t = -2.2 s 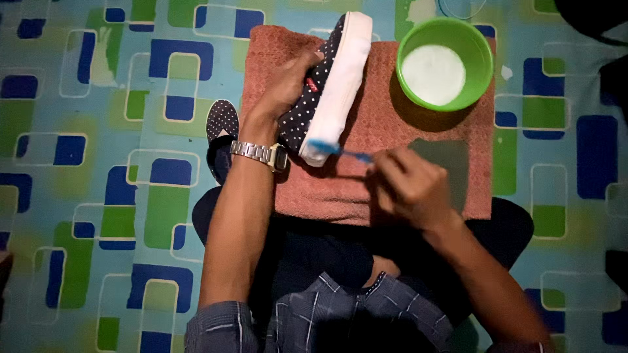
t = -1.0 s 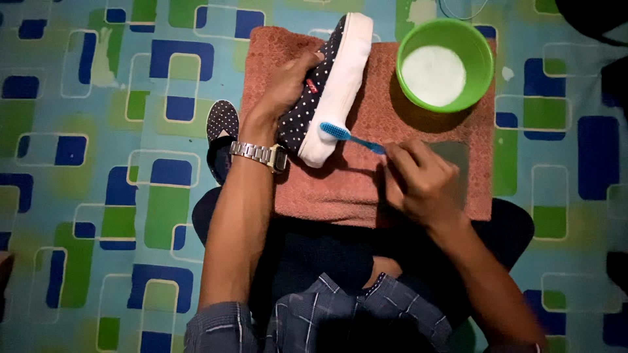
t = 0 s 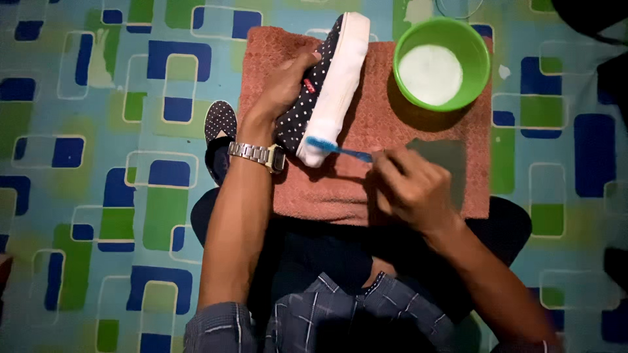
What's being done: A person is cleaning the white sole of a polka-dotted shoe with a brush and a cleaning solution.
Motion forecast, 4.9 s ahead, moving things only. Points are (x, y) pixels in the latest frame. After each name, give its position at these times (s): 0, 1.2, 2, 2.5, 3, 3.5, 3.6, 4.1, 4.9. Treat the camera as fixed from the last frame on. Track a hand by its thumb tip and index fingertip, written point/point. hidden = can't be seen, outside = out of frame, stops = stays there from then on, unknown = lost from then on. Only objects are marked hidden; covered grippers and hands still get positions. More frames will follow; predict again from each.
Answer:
polka-dot shoe with white sole: (323, 90) (325, 90) (327, 97) (326, 105) (327, 106) (327, 108) (324, 108) (315, 119) (317, 122)
blue toothbrush: (353, 154) (340, 174) (360, 140) (349, 155) (374, 121) (363, 141) (378, 117) (370, 123) (390, 95)
left hand: (318, 55)/(325, 71) (316, 56)/(327, 70) (326, 61)/(329, 86) (325, 70)/(322, 90) (327, 83)/(328, 98) (327, 85)/(326, 101) (321, 87)/(321, 101) (312, 94)/(311, 110) (309, 93)/(309, 109)
right hand: (372, 171)/(373, 162) (362, 182)/(363, 176) (376, 158)/(375, 153) (372, 161)/(370, 152) (388, 141)/(384, 139) (381, 148)/(382, 143) (387, 138)/(389, 133) (385, 133)/(384, 129) (400, 116)/(398, 113)

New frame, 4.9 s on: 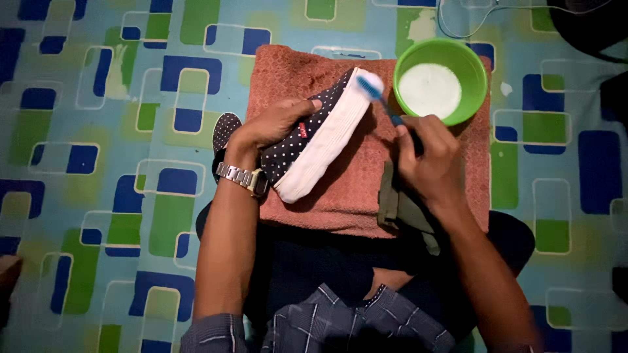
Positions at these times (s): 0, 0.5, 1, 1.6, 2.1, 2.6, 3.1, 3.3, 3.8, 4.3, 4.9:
blue toothbrush: (389, 110) (388, 112) (407, 96) (397, 114) (405, 107) (408, 100) (392, 118) (386, 126) (405, 100) (374, 134) (388, 111)
left hand: (312, 106)/(311, 121) (316, 110)/(319, 123) (314, 106)/(311, 116) (308, 115)/(305, 126) (310, 118)/(304, 128) (317, 118)/(310, 131) (316, 113)/(307, 124) (318, 113)/(304, 126) (309, 110)/(302, 120) (315, 110)/(309, 124) (313, 107)/(314, 108)
right hand: (398, 130)/(397, 127) (402, 126)/(402, 122) (416, 119)/(415, 117) (412, 127)/(415, 129) (420, 121)/(422, 120) (422, 119)/(425, 119) (411, 128)/(417, 127) (402, 132)/(409, 132) (416, 122)/(415, 126) (395, 137)/(400, 138) (404, 124)/(409, 125)

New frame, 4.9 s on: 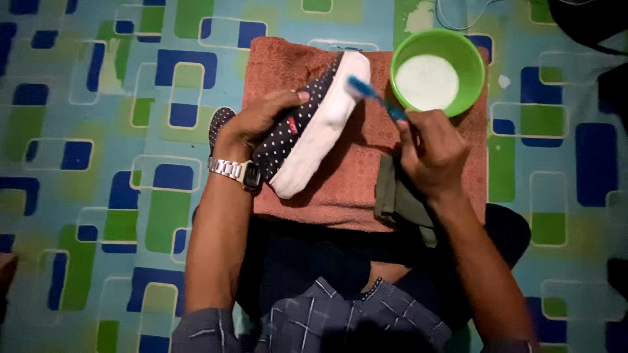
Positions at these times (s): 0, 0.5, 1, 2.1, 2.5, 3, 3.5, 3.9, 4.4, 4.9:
polka-dot shoe with white sole: (311, 126) (322, 124) (320, 121) stops
blue toothbrush: (387, 105) (387, 103) (376, 117) (376, 121) (384, 116) (380, 124) (394, 110) (388, 120) (387, 115) (377, 131)
left hand: (311, 101)/(312, 103) (324, 95)/(326, 101) (301, 87)/(303, 101) (303, 83)/(320, 65) (309, 77)/(324, 66) (314, 80)/(320, 75) (321, 85)/(321, 74) (319, 83)/(323, 69) (324, 86)/(322, 72) (314, 81)/(325, 65)
right hand: (402, 119)/(407, 119) (398, 123)/(400, 122) (392, 126)/(395, 125) (395, 125)/(399, 127) (400, 125)/(405, 127) (399, 129)/(407, 129) (403, 129)/(407, 127) (399, 131)/(404, 130) (397, 131)/(398, 130) (391, 134)/(396, 136)

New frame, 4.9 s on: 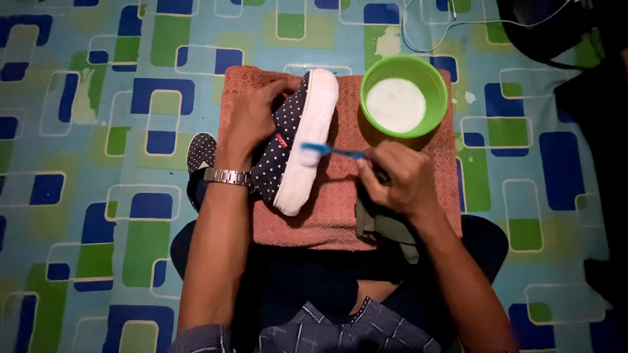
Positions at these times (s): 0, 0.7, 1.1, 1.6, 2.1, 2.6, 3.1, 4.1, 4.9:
blue toothbrush: (347, 153) (344, 167) (344, 155) (347, 151) (352, 138) (337, 164) (353, 142) (347, 152) (350, 143)
left hand: (285, 107)/(296, 91) (274, 114)/(290, 100) (275, 112)/(291, 93) stops

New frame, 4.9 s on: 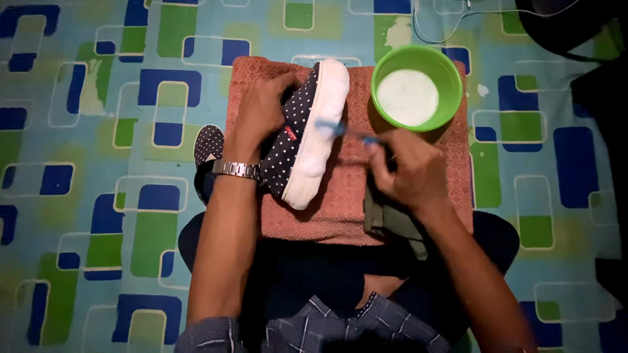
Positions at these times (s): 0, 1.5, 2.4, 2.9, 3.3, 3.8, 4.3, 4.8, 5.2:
blue toothbrush: (359, 135) (348, 158) (346, 160) (365, 127) (355, 145) (361, 133) (350, 157) (347, 156) (340, 167)
right hand: (373, 151)/(380, 153) (369, 158)/(382, 162) (367, 157)/(375, 159) (376, 146)/(380, 145) (367, 152)/(375, 153) (373, 150)/(377, 149) (368, 160)/(378, 166) (368, 156)/(372, 155) (363, 167)/(370, 169)

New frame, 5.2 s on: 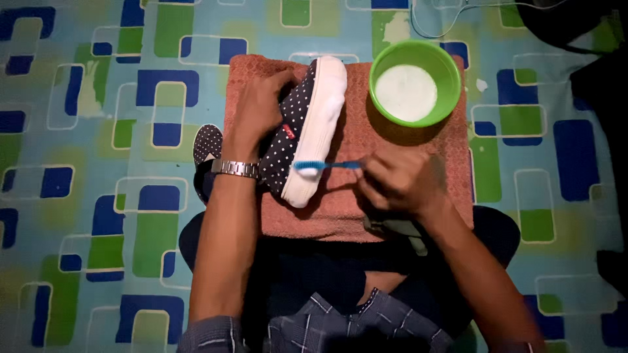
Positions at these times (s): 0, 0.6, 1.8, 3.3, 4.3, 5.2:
blue toothbrush: (341, 165) (345, 171) (365, 121) (356, 155) (354, 155) (349, 161)
left hand: (274, 98)/(300, 82) (286, 90)/(301, 79) (283, 95)/(295, 88) (283, 91)/(298, 87) (281, 95)/(294, 89) (284, 91)/(298, 83)
right hand: (364, 164)/(371, 166) (366, 168)/(369, 166) (376, 140)/(383, 146) (369, 174)/(375, 175) (367, 170)/(372, 171) (364, 174)/(366, 170)

